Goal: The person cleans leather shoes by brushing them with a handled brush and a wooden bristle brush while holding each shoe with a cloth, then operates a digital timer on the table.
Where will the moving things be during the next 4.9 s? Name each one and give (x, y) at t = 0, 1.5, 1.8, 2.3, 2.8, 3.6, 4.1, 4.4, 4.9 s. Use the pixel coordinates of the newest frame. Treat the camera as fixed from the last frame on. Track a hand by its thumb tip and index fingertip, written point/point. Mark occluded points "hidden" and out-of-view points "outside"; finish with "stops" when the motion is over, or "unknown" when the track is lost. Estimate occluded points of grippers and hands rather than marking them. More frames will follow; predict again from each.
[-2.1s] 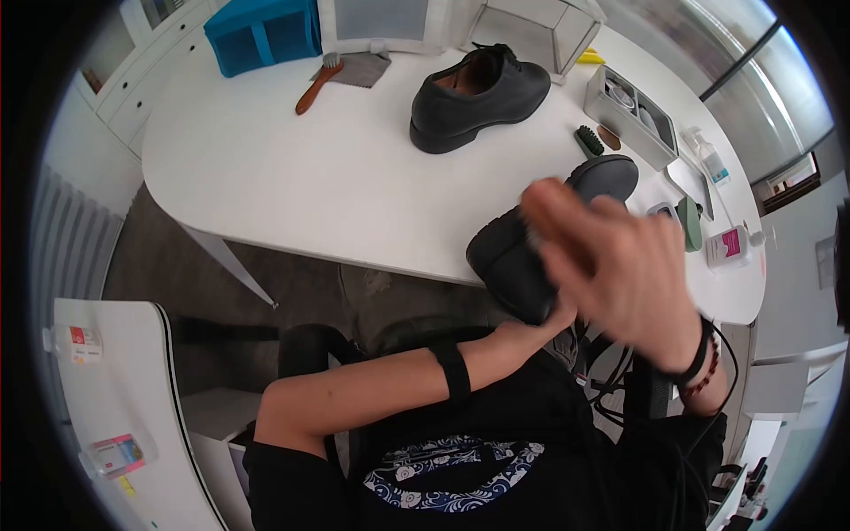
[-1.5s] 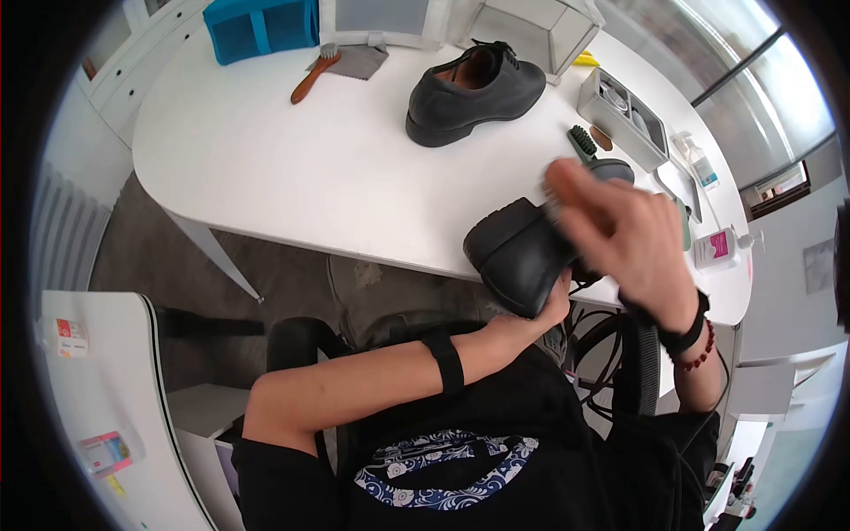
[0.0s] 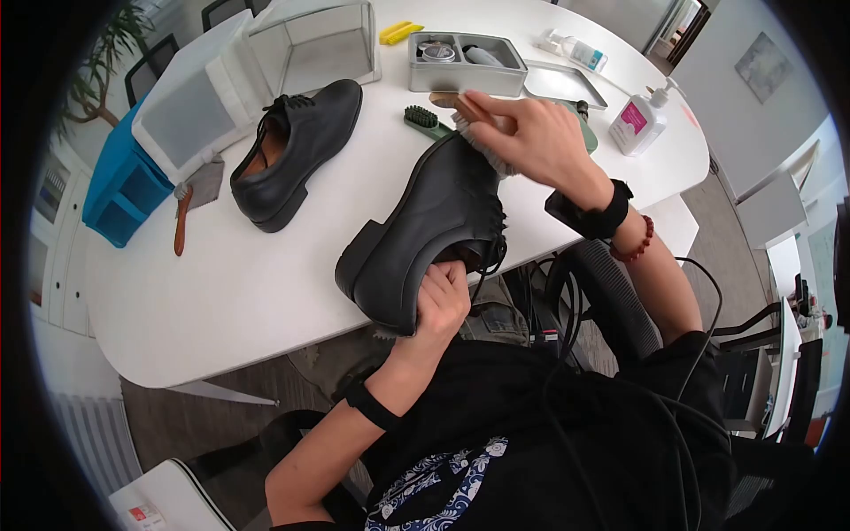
black leather shoe: (425, 228) (452, 178) (433, 212) (433, 211) (416, 179) (339, 170) (371, 170) (385, 179) (397, 182)
wooden bristle brush: (481, 130) (443, 210) (503, 128) (517, 90) (555, 90) (490, 155) (485, 158) (479, 160) (477, 161)
grey cloth: (386, 333) hidden hidden hidden (378, 238) (303, 240) (327, 226) (347, 237) hidden
left hand: (429, 266)/(426, 283) (425, 283)/(430, 274) (429, 268)/(428, 283) (426, 262)/(425, 283) (388, 225)/(355, 238) (305, 188)/(307, 208) (315, 183)/(332, 188) (348, 196)/(329, 228) (381, 248)/(356, 262)
right hand: (479, 131)/(475, 114) (457, 230)/(454, 203) (498, 146)/(496, 123) (520, 104)/(515, 81) (580, 72)/(535, 78) (509, 135)/(479, 146) (504, 135)/(469, 143) (496, 137)/(464, 138) (494, 139)/(461, 138)

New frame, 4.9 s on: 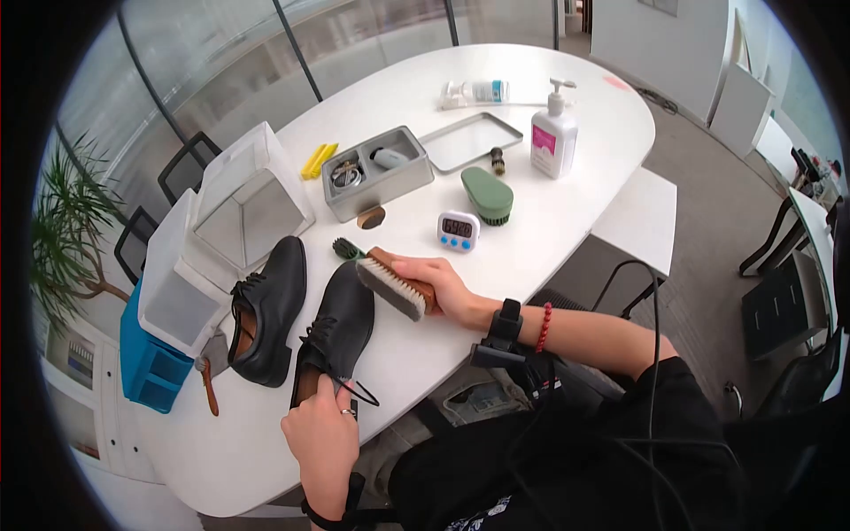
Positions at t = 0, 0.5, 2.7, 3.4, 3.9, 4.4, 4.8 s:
right hand: (396, 261)/(379, 265) (394, 261)/(379, 266) (388, 272)/(374, 267) stops

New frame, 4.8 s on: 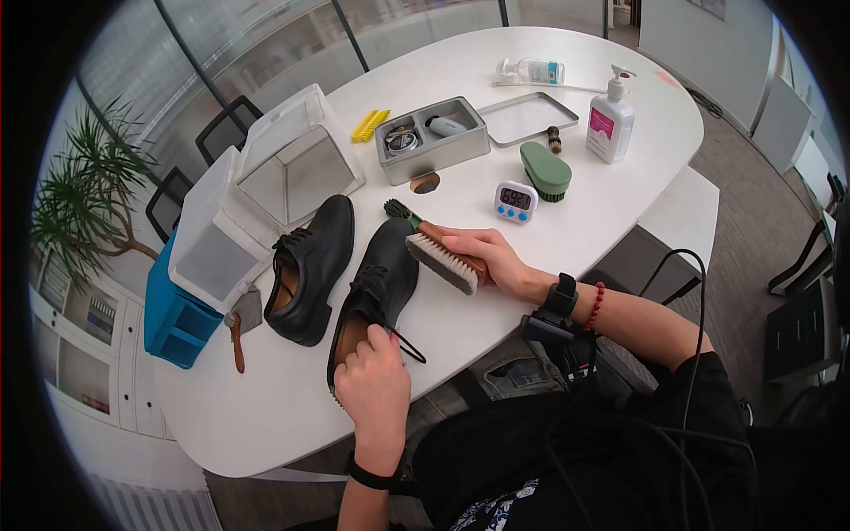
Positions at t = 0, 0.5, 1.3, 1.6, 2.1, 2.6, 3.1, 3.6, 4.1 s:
black leather shoe: (377, 289) (377, 290) (377, 290) (367, 301) (362, 307) (371, 300) (372, 294) stops
wooden bristle brush: (446, 258) (446, 258) (446, 258) (453, 253) (458, 249) (448, 257) (443, 267) (463, 285) (463, 285)
right hand: (446, 238)/(428, 232) (447, 239)/(428, 234) (446, 239)/(425, 234) (448, 238)/(429, 241) (451, 238)/(435, 246) (445, 237)/(427, 235) (440, 269)/(430, 235) (462, 225)/(478, 191) (512, 220)/(491, 190)

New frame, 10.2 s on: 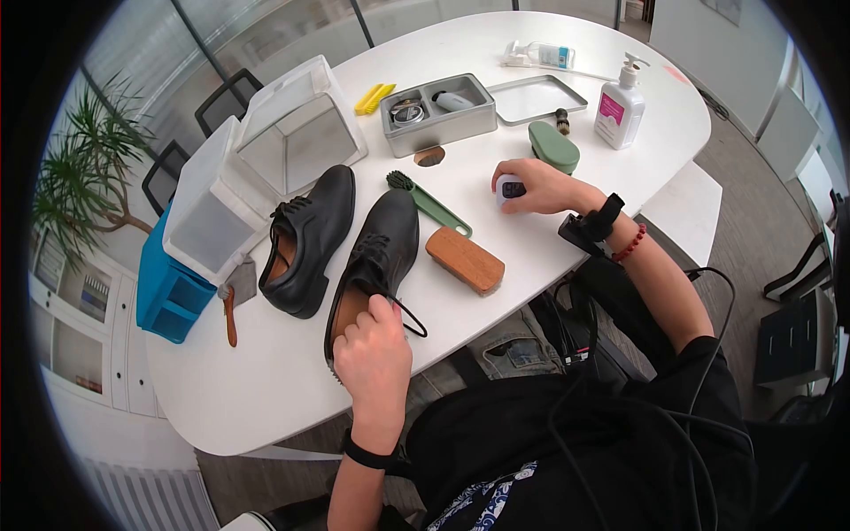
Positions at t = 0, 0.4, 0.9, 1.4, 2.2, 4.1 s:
right hand: (507, 209)/(501, 190) (507, 208)/(500, 189) (507, 208)/(501, 188) (507, 208)/(501, 188) (532, 217)/(523, 191) (525, 208)/(525, 196)

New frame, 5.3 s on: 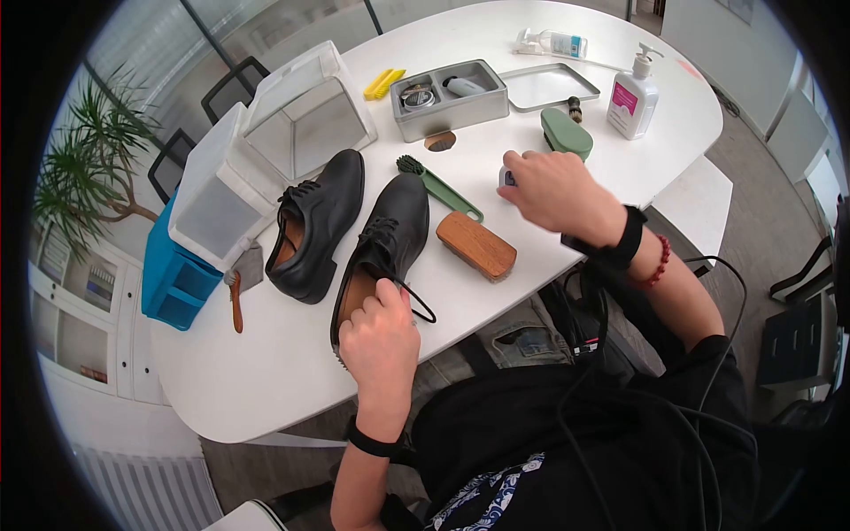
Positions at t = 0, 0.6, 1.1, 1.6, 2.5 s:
white digital timer: (511, 181) (517, 186) (519, 171) (526, 159) (524, 159)
right hand: (510, 191)/(524, 174) (524, 176)/(523, 155) (544, 191)/(519, 150) (536, 179)/(527, 137) (460, 241)/(470, 195)

